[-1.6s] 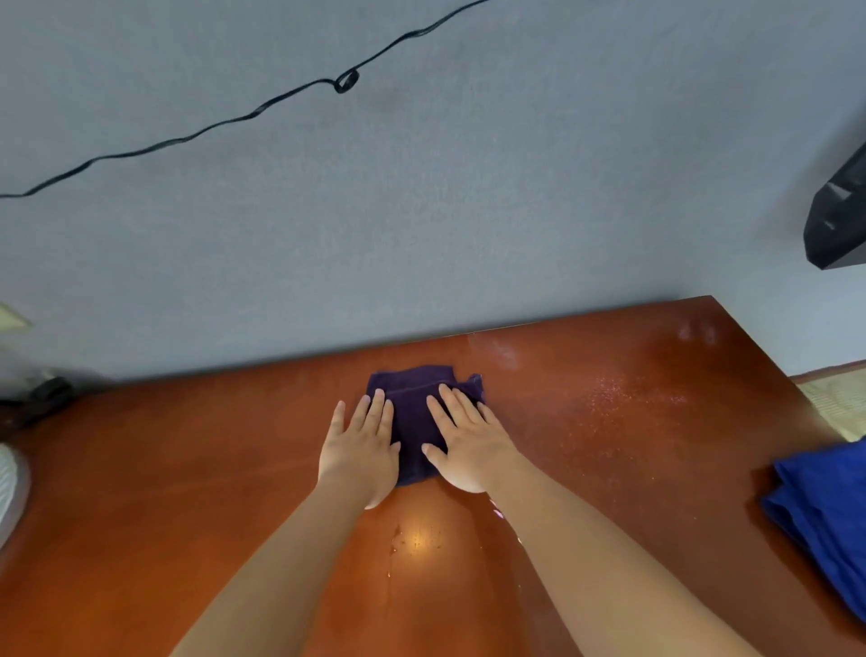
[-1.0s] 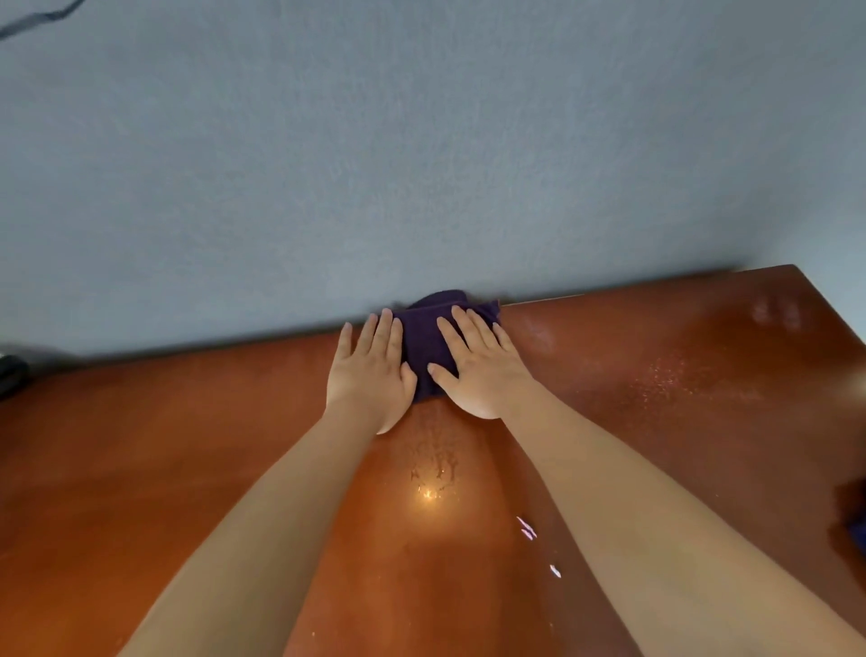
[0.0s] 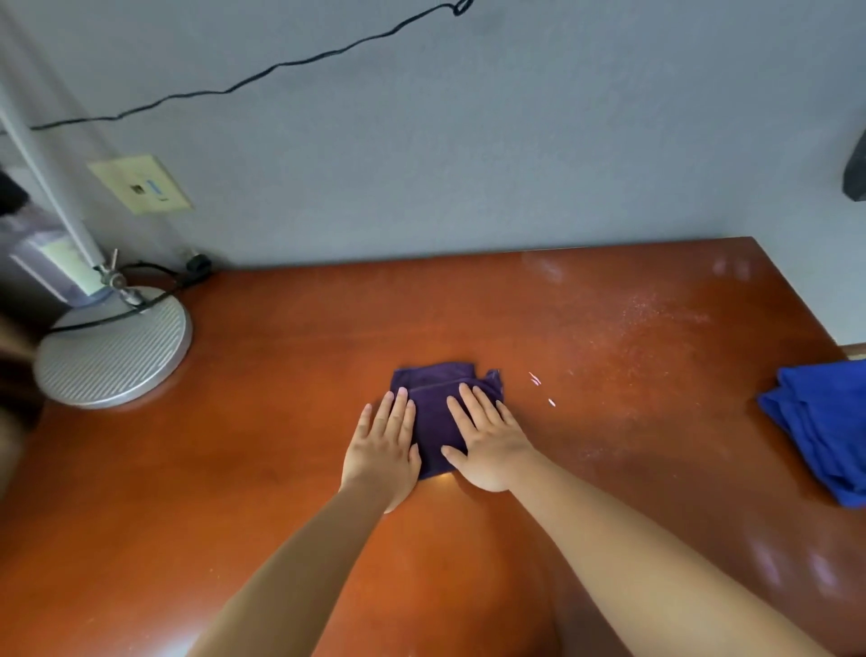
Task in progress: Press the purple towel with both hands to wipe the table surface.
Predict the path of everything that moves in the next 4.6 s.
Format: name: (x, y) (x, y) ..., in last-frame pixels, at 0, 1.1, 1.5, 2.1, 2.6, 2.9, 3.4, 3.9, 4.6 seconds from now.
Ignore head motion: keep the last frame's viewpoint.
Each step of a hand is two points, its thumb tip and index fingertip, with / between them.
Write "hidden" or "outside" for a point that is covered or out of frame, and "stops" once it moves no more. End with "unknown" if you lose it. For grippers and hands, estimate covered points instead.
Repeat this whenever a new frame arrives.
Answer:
purple towel: (441, 417) (426, 545) (462, 562) (530, 545) (536, 597) (580, 573) (551, 590) (587, 577) (582, 452)
left hand: (417, 437)/(409, 394) (401, 582)/(390, 518) (433, 598)/(435, 529) (516, 575)/(505, 508) (519, 635)/(502, 560) (566, 609)/(544, 537) (537, 640)/(521, 564) (574, 624)/(558, 550) (570, 487)/(556, 430)
right hand: (443, 441)/(451, 391) (429, 582)/(437, 513) (471, 626)/(466, 531) (538, 586)/(535, 513) outside/(532, 565) (619, 644)/(574, 544) (562, 639)/(548, 559) (604, 651)/(586, 569) (585, 493)/(578, 433)

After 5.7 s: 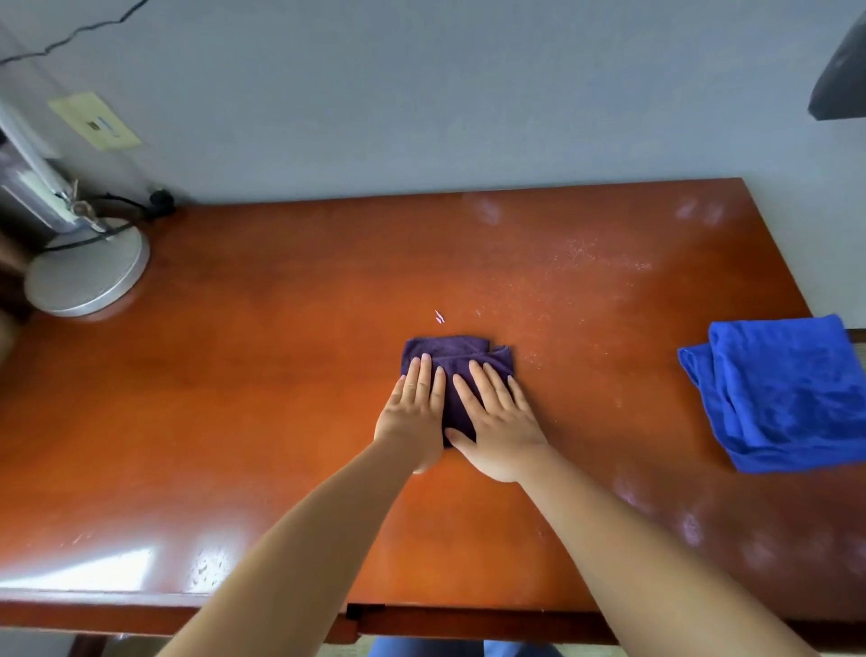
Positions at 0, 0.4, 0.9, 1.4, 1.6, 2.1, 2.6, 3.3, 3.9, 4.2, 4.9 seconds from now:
purple towel: (456, 387) (454, 330) (457, 373) (457, 355) (453, 329) (447, 324) (441, 395) stops
left hand: (434, 418)/(435, 362) (436, 358)/(436, 306) (434, 407)/(438, 352) (439, 384)/(440, 333) (436, 354)/(437, 305) (428, 351)/(432, 302) (410, 431)/(423, 372) (442, 393)/(445, 347) stops
right hand: (449, 428)/(457, 366) (442, 360)/(456, 312) (446, 406)/(461, 354) (447, 387)/(458, 337) (445, 359)/(455, 311) (440, 353)/(451, 306) (447, 406)/(443, 372) (476, 403)/(475, 382) (498, 365)/(508, 341) (497, 362)/(500, 345) (486, 343)/(480, 336)

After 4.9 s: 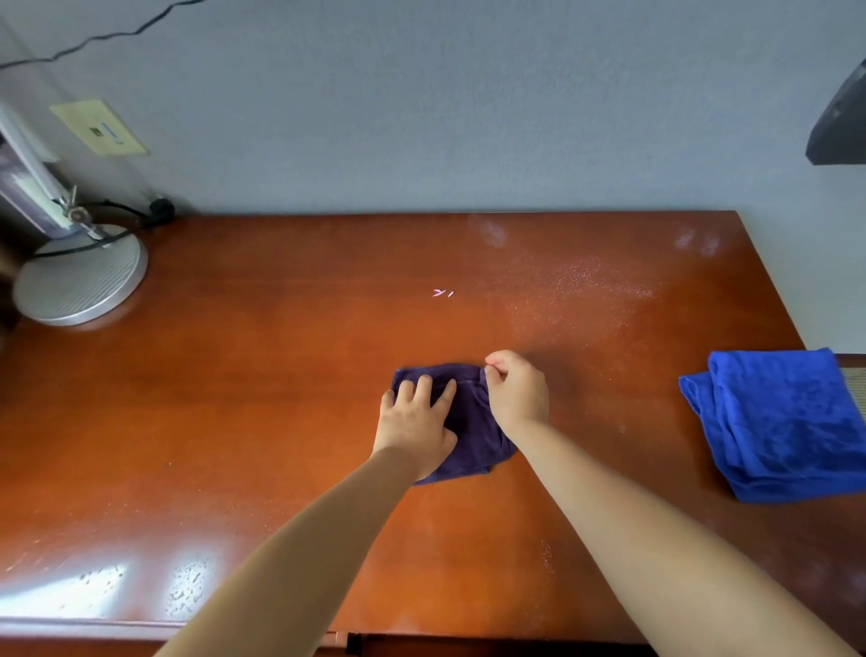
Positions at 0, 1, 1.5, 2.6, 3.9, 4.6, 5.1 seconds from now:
purple towel: (451, 420) (449, 420) (424, 431) (389, 305) (447, 404) (447, 329) (459, 250)
left hand: (446, 419)/(450, 372) (443, 421)/(447, 374) (419, 440)/(421, 393) (379, 316)/(375, 279) (438, 427)/(436, 378) (439, 343)/(439, 302) (449, 257)/(447, 226)
right hand: (493, 366)/(486, 359) (503, 362)/(499, 343) (444, 456)/(444, 413) (394, 315)/(405, 278) (467, 423)/(463, 373) (459, 339)/(465, 300) (469, 256)/(476, 226)

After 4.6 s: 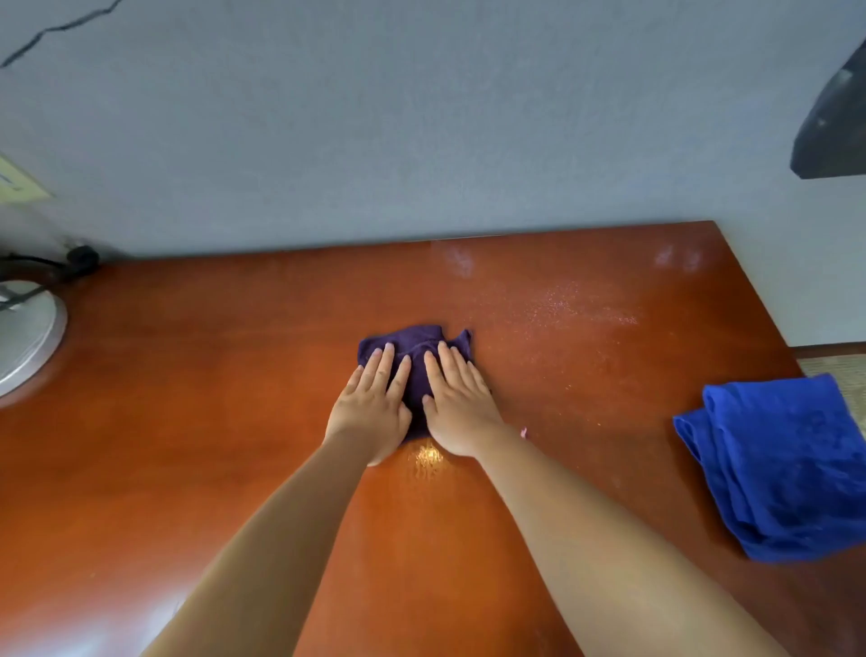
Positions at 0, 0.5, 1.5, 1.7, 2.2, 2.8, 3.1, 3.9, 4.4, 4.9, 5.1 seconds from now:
purple towel: (414, 378) (422, 284) (435, 307) (434, 277) (440, 269) (465, 356) (472, 308) (477, 283) (476, 343) (465, 270) (465, 264)
left hand: (406, 394)/(403, 348) (412, 293)/(407, 258) (422, 316)/(420, 276) (422, 283)/(420, 249) (429, 275)/(424, 242) (456, 366)/(451, 327) (463, 316)/(459, 280) (467, 291)/(464, 259) (468, 352)/(465, 313) (458, 277)/(455, 245) (457, 269)/(455, 239)
right hand: (428, 388)/(432, 343) (434, 290)/(440, 255) (440, 314)/(451, 276) (441, 284)/(452, 249) (447, 276)/(458, 243) (476, 367)/(481, 322) (480, 316)/(487, 278) (484, 293)/(494, 258) (484, 353)/(492, 310) (472, 278)/(481, 244) (471, 272)/(480, 238)

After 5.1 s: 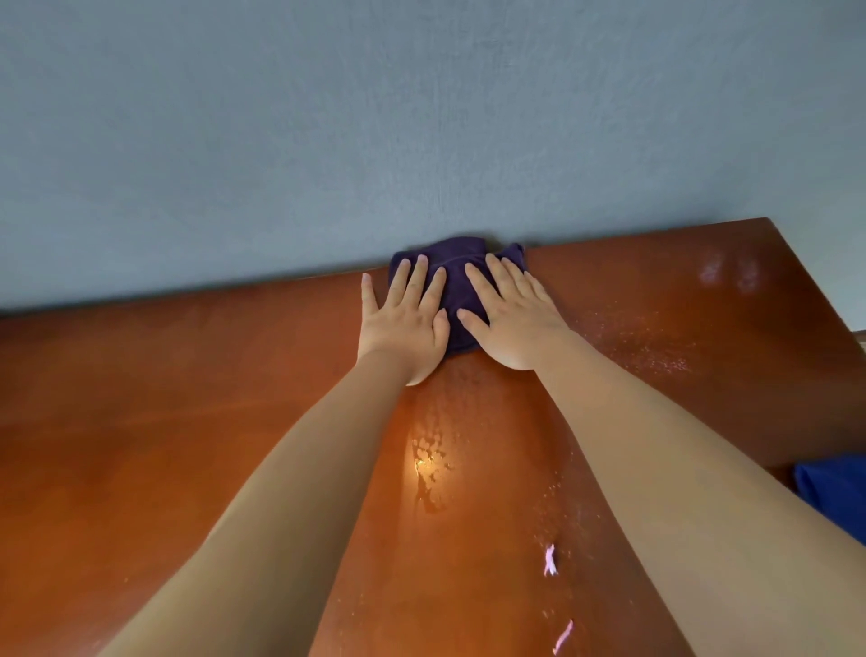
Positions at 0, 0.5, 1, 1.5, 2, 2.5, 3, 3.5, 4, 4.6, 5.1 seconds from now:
purple towel: (452, 297) (469, 393) (467, 363) (484, 424) (520, 596) (526, 606) (511, 496) outside outside outside outside
left hand: (442, 306)/(436, 263) (457, 410)/(448, 356) (456, 377)/(451, 326) (467, 442)/(461, 386) (504, 627)/(490, 546) (510, 631)/(503, 550) (494, 519)/(489, 453) outside/(511, 606) outside outside outside
right hand: (461, 308)/(470, 260) (480, 409)/(488, 350) (475, 379)/(484, 322) (493, 446)/(502, 381) (534, 624)/(540, 531) (536, 636)/(542, 540) (518, 524)/(527, 449) outside/(561, 594) outside/(548, 655) outside outside

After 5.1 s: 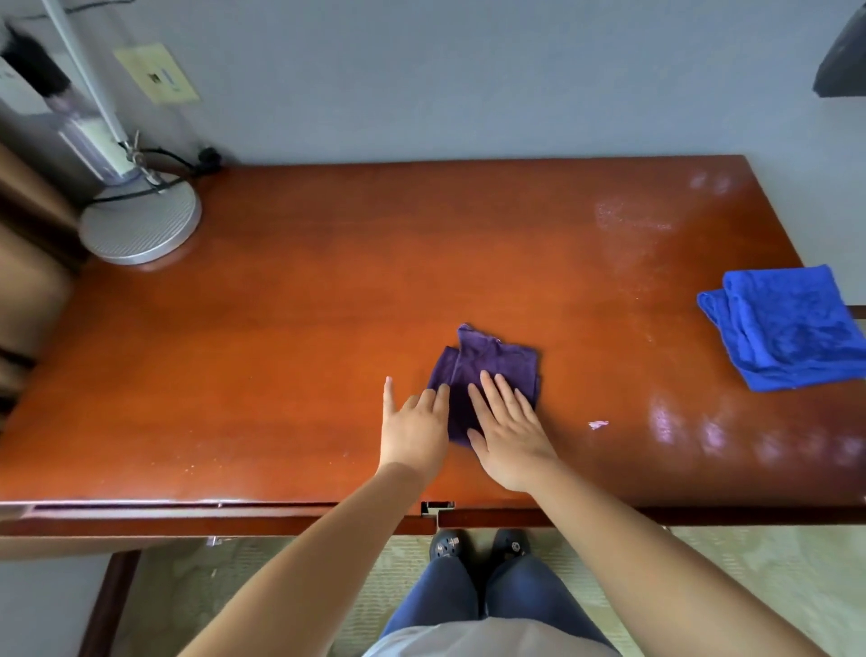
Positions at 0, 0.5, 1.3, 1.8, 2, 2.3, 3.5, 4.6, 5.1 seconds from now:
purple towel: (482, 386) (519, 419) (575, 420) (596, 427) (604, 422) (610, 420) (642, 399) (619, 277) (617, 245)
left hand: (438, 412)/(442, 371) (496, 447)/(512, 384) (574, 460)/(565, 386) (604, 484)/(582, 394) (609, 455)/(571, 401) (608, 461)/(599, 374) (645, 416)/(624, 354) (623, 306)/(602, 243) (624, 273)/(599, 216)
right hand: (469, 423)/(476, 378) (510, 455)/(514, 425) (570, 460)/(568, 418) (609, 467)/(594, 429) (633, 447)/(601, 414) (630, 460)/(602, 416) (654, 400)/(643, 360) (621, 283)/(630, 249) (620, 250)/(625, 221)

